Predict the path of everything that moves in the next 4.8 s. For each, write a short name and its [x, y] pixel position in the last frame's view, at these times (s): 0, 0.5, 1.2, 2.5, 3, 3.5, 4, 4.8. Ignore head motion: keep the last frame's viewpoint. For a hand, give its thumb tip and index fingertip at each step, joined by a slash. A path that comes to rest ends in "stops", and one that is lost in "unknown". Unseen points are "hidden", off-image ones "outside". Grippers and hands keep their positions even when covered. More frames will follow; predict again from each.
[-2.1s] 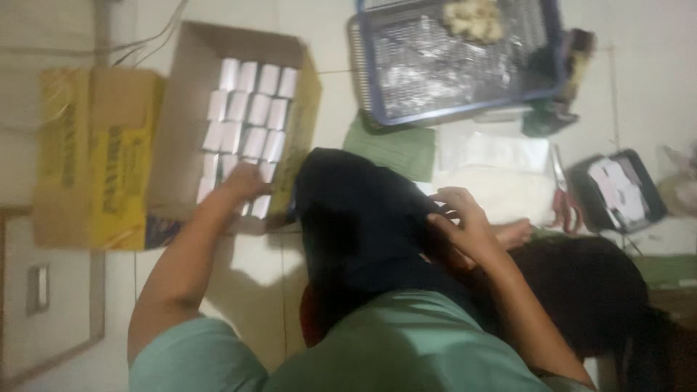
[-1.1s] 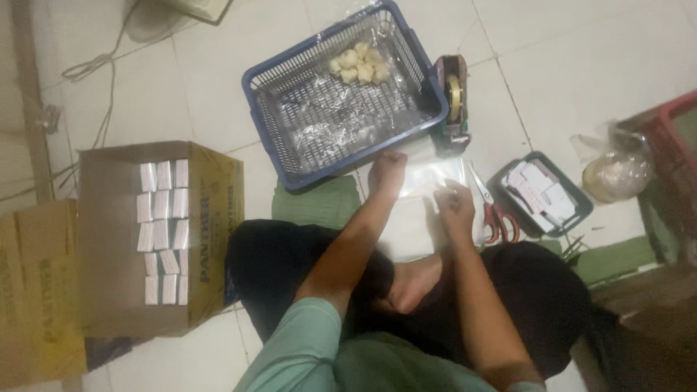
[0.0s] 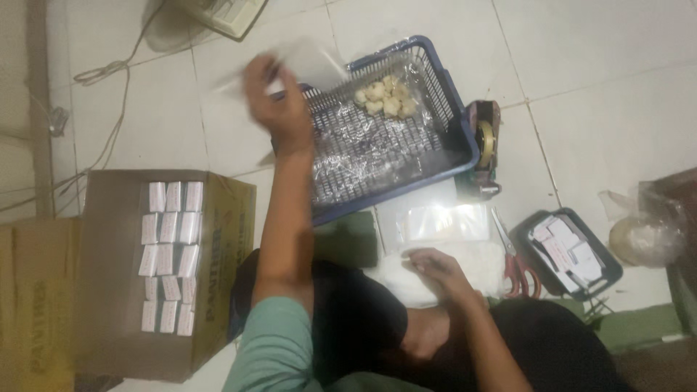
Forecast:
pale dough ball: [363, 97] [362, 97] [362, 97] [427, 307] [434, 311] [441, 316] [450, 321] [387, 281]
clear plastic wrapping sheet: [292, 71] [379, 87] [353, 91] [402, 269] [370, 291] [403, 277] [443, 331] [392, 273]
left hand: [286, 80]/[274, 67] [382, 96]/[381, 80] [365, 83]/[371, 89] [385, 270]/[357, 249] [370, 300]/[356, 252] [370, 264]/[368, 260] [433, 322]/[432, 256] [407, 295]/[389, 254]
right hand: [419, 269]/[414, 262] [402, 274]/[401, 263] [402, 266]/[402, 261] [445, 299]/[426, 277] [392, 316]/[389, 302] [450, 270]/[461, 242] [433, 331]/[475, 314] [415, 326]/[437, 302]

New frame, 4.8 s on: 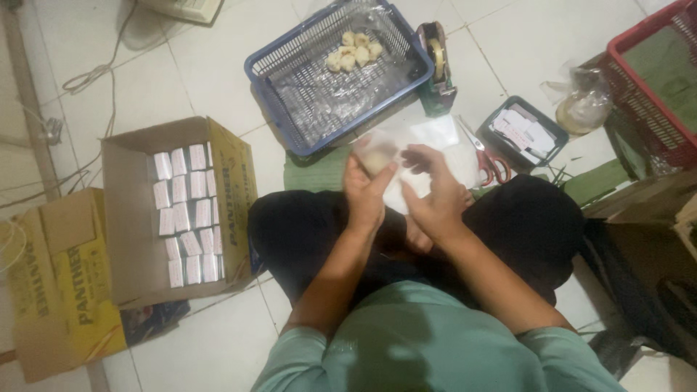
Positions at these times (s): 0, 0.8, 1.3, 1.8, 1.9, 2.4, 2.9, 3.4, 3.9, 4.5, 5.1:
pale dough ball: [376, 161] [398, 186] [407, 197] [415, 199] [417, 196] [378, 203] [622, 153] [522, 144] [431, 163] [374, 179] hidden
clear plastic wrapping sheet: [378, 152] [404, 187] [395, 193] [403, 196] [404, 196] [366, 203] [616, 145] [518, 134] [421, 159] [368, 181] hidden
green banana leaf wrapper: [314, 173] [314, 173] [314, 173] [314, 173] [314, 173] [314, 173] [314, 173] [332, 165] [330, 167] [352, 190] [394, 166]
left hand: [394, 166]/[373, 138] [402, 177]/[403, 171] [312, 173]/[309, 172] [293, 171]/[287, 165] [289, 168]/[284, 169] [351, 185]/[346, 181] [311, 190]/[297, 166] [299, 169]/[297, 167] [300, 162]/[293, 159] [343, 157]/[370, 165] [391, 164]/[382, 155]
right hand: [403, 178]/[415, 148] [402, 194]/[424, 159] [411, 187]/[398, 185] [417, 197]/[410, 194] [418, 197]/[412, 193] [381, 212]/[370, 197] [611, 143]/[613, 142] [522, 144]/[526, 135] [439, 159]/[434, 154] [377, 185]/[375, 170] [395, 190]/[390, 176]

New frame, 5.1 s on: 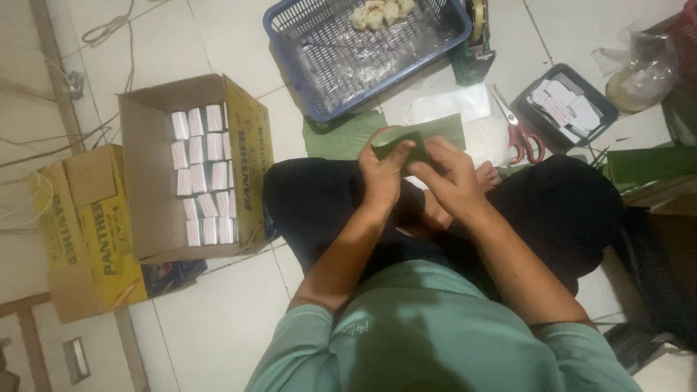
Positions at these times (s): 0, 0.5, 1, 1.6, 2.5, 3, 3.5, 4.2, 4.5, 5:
green banana leaf wrapper: [416, 142] [434, 123] [421, 162] [442, 146] [418, 145] [406, 127] [410, 134] [428, 147] [433, 151] [410, 145]
white printed paper label: hidden hidden hidden hidden hidden hidden hidden [551, 100] [556, 100] [462, 143]
clear outer plastic sheet: [452, 106] [452, 106] [452, 106] [454, 97] [424, 115] [398, 131] [414, 131] [438, 141] [444, 145] [419, 143]
left hand: [412, 139]/[403, 128] [410, 156]/[418, 121] [415, 163]/[403, 153] [423, 114]/[410, 107] [327, 137]/[325, 133] [398, 133]/[392, 109] [420, 143]/[401, 114] [424, 152]/[422, 137] [430, 154]/[427, 137] [414, 146]/[406, 122]
right hand: [414, 168]/[410, 152] [419, 162]/[433, 131] [419, 170]/[429, 156] [439, 145]/[442, 136] [412, 137]/[420, 119] [419, 132]/[428, 121] [424, 143]/[426, 132] [543, 120]/[555, 111] [558, 107]/[563, 105] [458, 146]/[461, 132]

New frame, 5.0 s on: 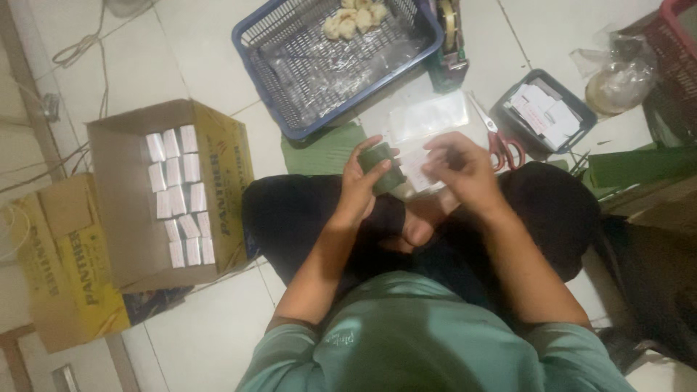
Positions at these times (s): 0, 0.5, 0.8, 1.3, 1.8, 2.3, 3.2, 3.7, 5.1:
green banana leaf wrapper: [381, 168] [371, 167] [369, 169] [400, 171] [397, 142] [397, 134] [382, 168] [221, 171] hidden
white printed paper label: [436, 161] [373, 169] [374, 162] hidden hidden hidden hidden [224, 168] hidden
clear outer plastic sheet: [386, 172] [372, 172] [369, 171] [425, 164] [399, 139] [398, 131] [377, 170] [209, 178] hidden
left hand: [388, 164]/[380, 139] [381, 168]/[366, 138] [375, 162]/[362, 138] [386, 161]/[389, 159] [384, 144]/[382, 136] [395, 155]/[391, 150] [381, 179]/[374, 166] [236, 184]/[209, 178] [430, 176]/[432, 174]
right hand: [432, 164]/[434, 150] [385, 166]/[383, 153] [377, 194]/[381, 151] [427, 133]/[431, 120] [456, 57]/[455, 60] [467, 66]/[470, 69] [394, 168]/[382, 149] [349, 169]/[342, 126] [458, 137]/[460, 129]

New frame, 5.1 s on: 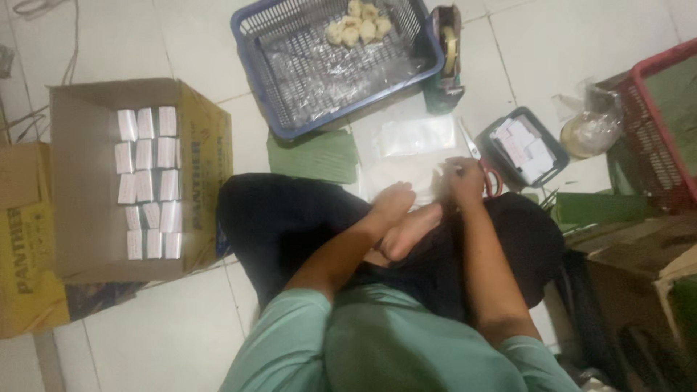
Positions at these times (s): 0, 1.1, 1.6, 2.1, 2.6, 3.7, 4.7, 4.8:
pale dough ball: [335, 34] [335, 34] [335, 34] [351, 41] [334, 46] [332, 147] [361, 161] [365, 165]
clear plastic wrapping sheet: [419, 177] [381, 212] outside [336, 36] [326, 41] [349, 139] [360, 152] [364, 156]
left hand: [413, 192]/[414, 190] [354, 192]/[360, 187] [267, 5]/outside [344, 44]/[347, 35] [338, 48]/[337, 33] [344, 142]/[359, 125] [380, 165]/[371, 138] [381, 165]/[370, 140]
right hand: [445, 159]/[447, 151] [395, 202]/[394, 203] [406, 179]/[399, 176] [385, 192]/[378, 185] [385, 184]/[382, 183] [370, 188]/[357, 163] [377, 180]/[382, 162] [386, 182]/[409, 149]

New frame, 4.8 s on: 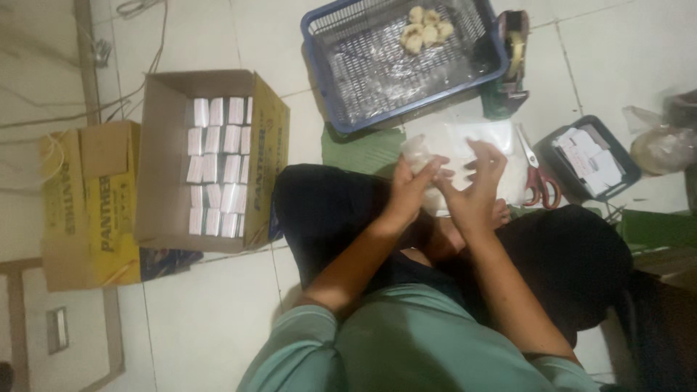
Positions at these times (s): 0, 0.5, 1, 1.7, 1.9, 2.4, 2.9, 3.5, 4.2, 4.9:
pale dough ball: [420, 163] [427, 178] [445, 187] [413, 181] [408, 178] hidden hidden hidden hidden hidden
clear plastic wrapping sheet: [418, 155] [426, 181] [434, 182] [403, 180] [400, 179] hidden hidden hidden hidden hidden
green banana leaf wrapper: [360, 151] [360, 151] [371, 157] [385, 186] [384, 187] [433, 157] [432, 170] [475, 158] [486, 151] [441, 154]
left hand: [436, 165]/[426, 139] [420, 169]/[426, 172] [337, 150]/[333, 145] [384, 153]/[409, 164] [383, 154]/[426, 150] [430, 169]/[421, 140] [417, 181]/[424, 164] [440, 139]/[437, 135] [457, 130]/[456, 130] [404, 161]/[410, 161]
right hand: [440, 181]/[468, 149] [437, 177]/[431, 170] [453, 181]/[450, 170] [424, 181]/[419, 165] [417, 180]/[423, 167] [432, 174]/[442, 154] [423, 187]/[433, 169] [468, 166]/[479, 147] [471, 155]/[478, 143] [443, 160]/[456, 148]

